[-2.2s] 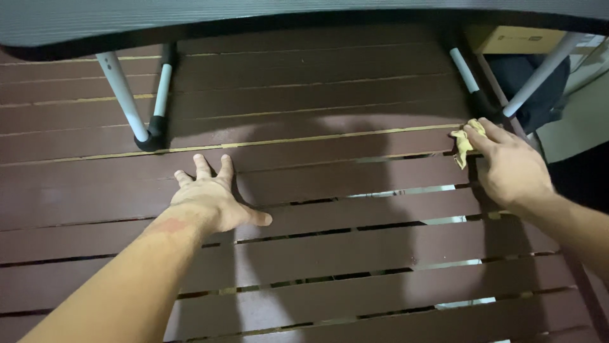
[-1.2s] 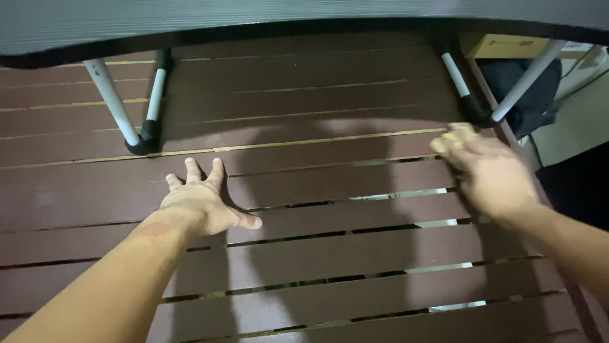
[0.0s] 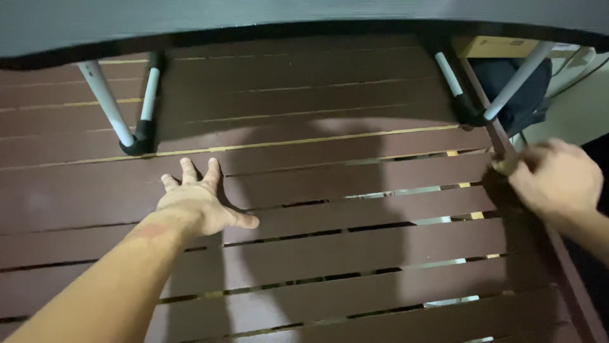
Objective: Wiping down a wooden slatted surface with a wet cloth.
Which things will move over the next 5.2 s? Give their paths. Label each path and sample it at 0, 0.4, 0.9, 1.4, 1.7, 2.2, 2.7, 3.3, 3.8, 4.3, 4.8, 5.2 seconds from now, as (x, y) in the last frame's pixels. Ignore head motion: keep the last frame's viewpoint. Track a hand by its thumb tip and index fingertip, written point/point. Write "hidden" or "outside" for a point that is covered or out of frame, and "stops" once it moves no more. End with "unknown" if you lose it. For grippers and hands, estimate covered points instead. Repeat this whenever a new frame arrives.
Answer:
yellow cleaning cloth: (505, 165) (508, 155) (494, 123) (493, 118) (484, 100) (512, 162) (494, 113) (507, 155) (500, 135) (510, 164) (501, 141) (523, 191)
left hand: (255, 227)/(213, 161) (255, 228)/(213, 160) (344, 184)/(321, 127) (356, 199)/(336, 129) stops
right hand: (509, 167)/(515, 165) (508, 179)/(502, 153) (492, 152)/(489, 124) (494, 138)/(482, 114) (480, 134)/(474, 106) (523, 203)/(504, 160) (488, 145)/(483, 123) (514, 187)/(500, 152) (506, 164)/(488, 135) (521, 198)/(500, 161) (503, 168)/(492, 140) (532, 230)/(513, 189)

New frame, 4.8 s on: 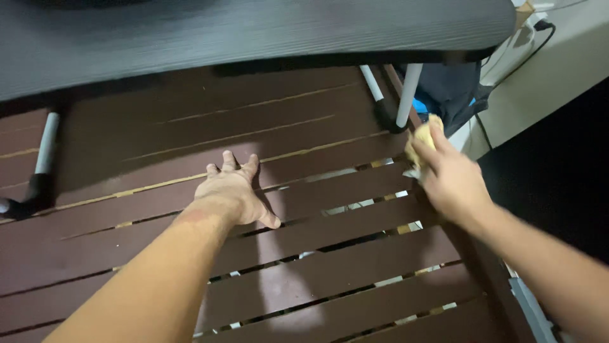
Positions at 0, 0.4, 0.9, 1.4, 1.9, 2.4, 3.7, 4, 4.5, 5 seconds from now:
yellow cleaning cloth: (422, 143) (448, 194) (413, 124) (437, 179) (399, 156) (333, 162) (176, 169) (181, 163) (89, 172) (180, 174)
left hand: (276, 228)/(253, 154) (275, 226)/(253, 152) (275, 227)/(253, 152) (275, 228)/(253, 151) (280, 225)/(249, 155) (160, 239)/(125, 194) (101, 231)/(63, 185) (84, 235)/(42, 188) (50, 244)/(20, 195) (64, 244)/(28, 195)
right hand: (428, 171)/(415, 143) (459, 234)/(438, 193) (412, 148)/(407, 133) (447, 213)/(429, 178) (385, 179)/(383, 150) (342, 200)/(323, 165) (184, 207)/(169, 190) (202, 191)/(167, 178) (76, 223)/(69, 192) (214, 201)/(186, 189)

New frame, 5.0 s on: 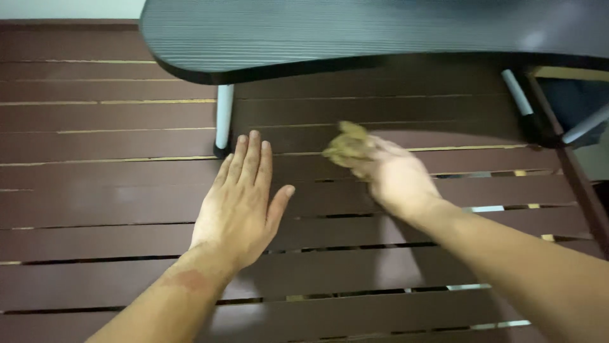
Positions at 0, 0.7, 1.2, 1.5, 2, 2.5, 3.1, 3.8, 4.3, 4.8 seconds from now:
yellow cleaning cloth: (349, 148) (269, 165) (323, 169) (409, 168) (411, 169) (348, 170) (388, 190) (288, 213) (343, 213) (395, 213)
left hand: (289, 187)/(262, 140) (279, 193)/(249, 145) (302, 197)/(266, 147) (350, 195)/(314, 143) (334, 184)/(300, 129) (288, 182)/(257, 131) (293, 190)/(261, 139) (296, 196)/(262, 143) (279, 199)/(247, 148) (357, 204)/(324, 153)
right hand: (378, 178)/(350, 162) (249, 212)/(242, 166) (342, 200)/(320, 183) (427, 202)/(404, 179) (422, 187)/(423, 164) (351, 199)/(358, 160) (408, 213)/(397, 174) (309, 235)/(291, 200) (271, 249)/(256, 211) (419, 251)/(386, 216)

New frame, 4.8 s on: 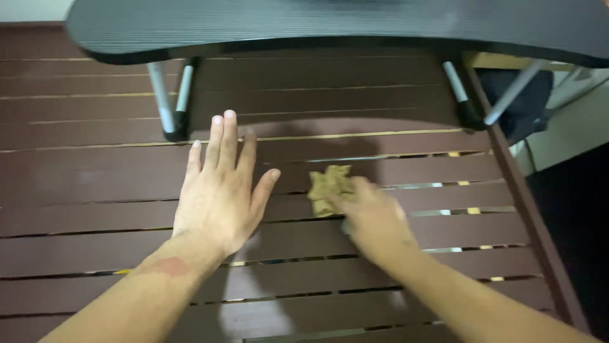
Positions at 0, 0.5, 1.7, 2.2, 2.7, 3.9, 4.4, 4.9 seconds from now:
yellow cleaning cloth: (331, 190) (469, 174) (459, 173) (486, 173) (447, 173) (302, 159) (167, 200) (139, 191)
left hand: (274, 174)/(247, 130) (335, 163)/(308, 118) (382, 152)/(353, 106) (399, 154)/(371, 109) (388, 140)/(357, 93) (203, 168)/(182, 121) (149, 189)/(134, 150) (156, 219)/(170, 179)
right hand: (352, 223)/(323, 193) (465, 197)/(475, 174) (459, 197)/(468, 179) (499, 192)/(487, 175) (456, 193)/(453, 170) (311, 179)/(307, 159) (181, 191)/(184, 168) (212, 178)/(219, 153)

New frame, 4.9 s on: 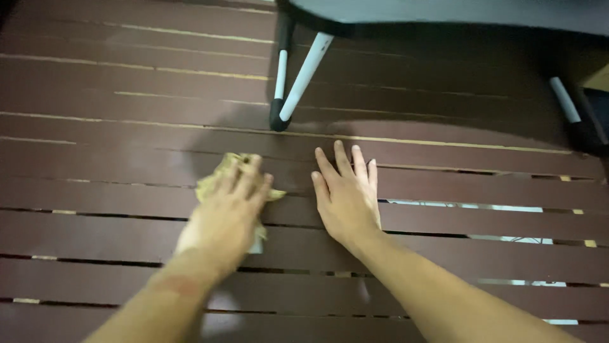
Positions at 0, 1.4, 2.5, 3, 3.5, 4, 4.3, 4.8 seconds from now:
yellow cleaning cloth: (234, 181) (199, 140) (202, 133) (160, 140) (258, 159) (90, 160) (228, 135) (225, 129)
left hand: (249, 214)/(266, 172) (203, 170)/(218, 126) (193, 171)/(216, 126) (169, 175)/(157, 140) (246, 201)/(267, 161) (101, 193)/(91, 148) (236, 174)/(243, 133) (187, 157)/(235, 121)
right hand: (316, 177)/(320, 149) (296, 185)/(318, 148) (295, 184)/(318, 148) (297, 186)/(318, 148) (309, 178)/(320, 148) (296, 184)/(319, 149) stops

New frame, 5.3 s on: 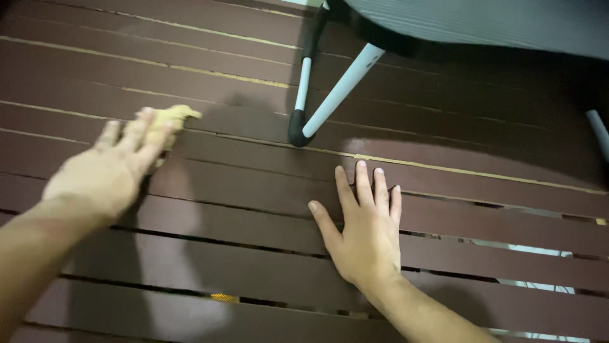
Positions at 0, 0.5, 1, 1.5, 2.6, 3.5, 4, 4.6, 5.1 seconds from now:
yellow cleaning cloth: (166, 126) (108, 148) (159, 194) (176, 220) (93, 245) (357, 245) (297, 250) (575, 256) (520, 260)
left hand: (124, 163)/(168, 116) (126, 200)/(120, 150) (136, 255)/(154, 200) (180, 297)/(184, 241) (29, 269)/(8, 211) (134, 258)/(104, 191) (273, 257)/(244, 193) (428, 249)/(400, 186) (458, 280)/(424, 210)
right hand: (315, 207)/(344, 169) (316, 208)/(343, 168) (334, 227)/(353, 178) (363, 254)/(369, 199) (133, 308)/(120, 262) (363, 288)/(340, 241) (323, 313)/(299, 282) (579, 313)/(567, 262) (533, 324)/(503, 288)

